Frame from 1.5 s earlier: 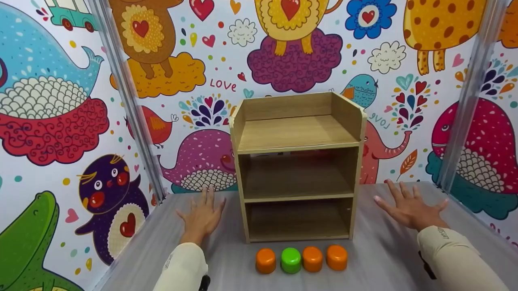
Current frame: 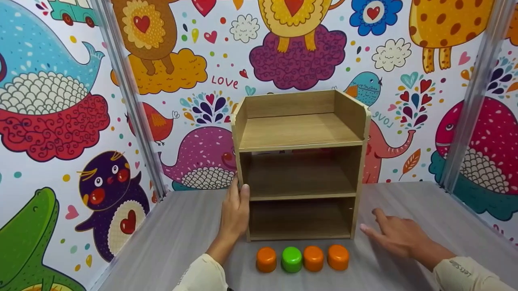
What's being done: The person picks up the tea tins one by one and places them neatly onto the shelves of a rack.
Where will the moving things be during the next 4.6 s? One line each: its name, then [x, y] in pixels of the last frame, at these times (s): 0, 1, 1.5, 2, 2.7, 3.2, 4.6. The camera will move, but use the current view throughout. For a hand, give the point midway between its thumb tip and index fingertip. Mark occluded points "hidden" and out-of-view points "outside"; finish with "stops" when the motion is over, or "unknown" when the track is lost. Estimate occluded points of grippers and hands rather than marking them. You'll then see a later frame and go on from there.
right hand: [366, 223] [339, 247] [336, 248] [337, 248] [337, 250] [334, 254] [330, 260]

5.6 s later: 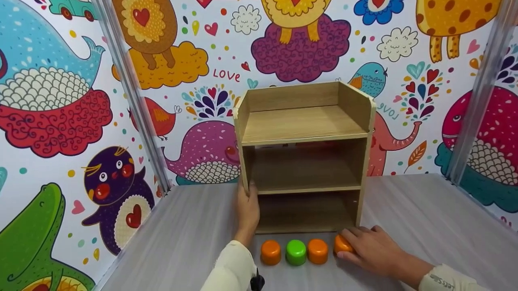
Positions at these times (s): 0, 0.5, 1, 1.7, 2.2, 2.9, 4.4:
orange tea tin: [344, 247] [345, 242] [342, 234] [342, 210] [344, 197] [342, 174] [341, 123]
right hand: [338, 250] [338, 245] [335, 236] [335, 212] [335, 201] [333, 177] [334, 126]

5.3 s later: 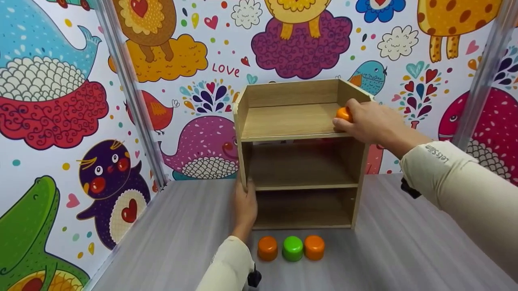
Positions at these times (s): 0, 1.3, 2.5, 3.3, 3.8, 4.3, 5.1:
right hand: [341, 122] [339, 124] [332, 162] [313, 216] [308, 236] [306, 247] [305, 253]

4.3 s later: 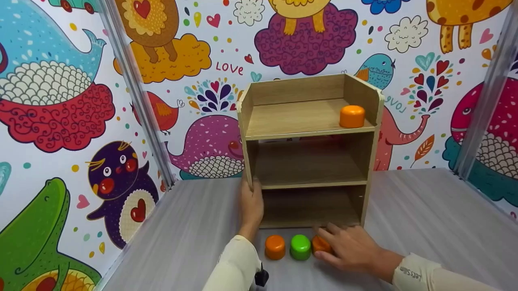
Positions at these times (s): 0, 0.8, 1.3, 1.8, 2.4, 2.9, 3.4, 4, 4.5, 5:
orange tea tin: [322, 246] [322, 246] [322, 246] [322, 245] [324, 236] [321, 220] [316, 200] [318, 176] [320, 151] [321, 132]
right hand: [314, 246] [313, 252] [314, 252] [315, 251] [316, 239] [312, 224] [307, 203] [309, 179] [310, 152] [312, 134]

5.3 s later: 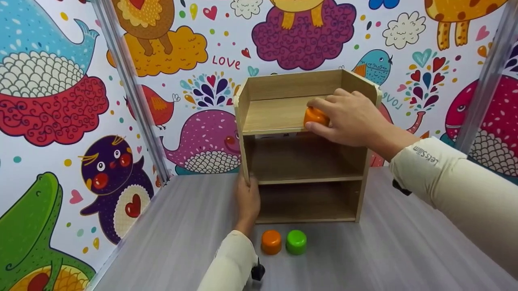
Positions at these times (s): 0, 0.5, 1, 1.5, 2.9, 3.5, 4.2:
right hand: [306, 119] [307, 111] [313, 113] [313, 113] [322, 113] [326, 130] [320, 181]

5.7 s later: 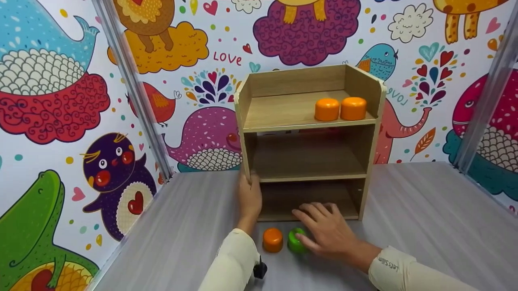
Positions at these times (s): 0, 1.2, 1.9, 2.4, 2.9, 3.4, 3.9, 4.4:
green tea tin: [297, 240] [296, 240] [297, 240] [298, 240] [298, 240] [297, 236] [295, 223] [293, 204]
right hand: [293, 227] [291, 245] [290, 245] [290, 246] [292, 246] [291, 240] [286, 225] [283, 206]

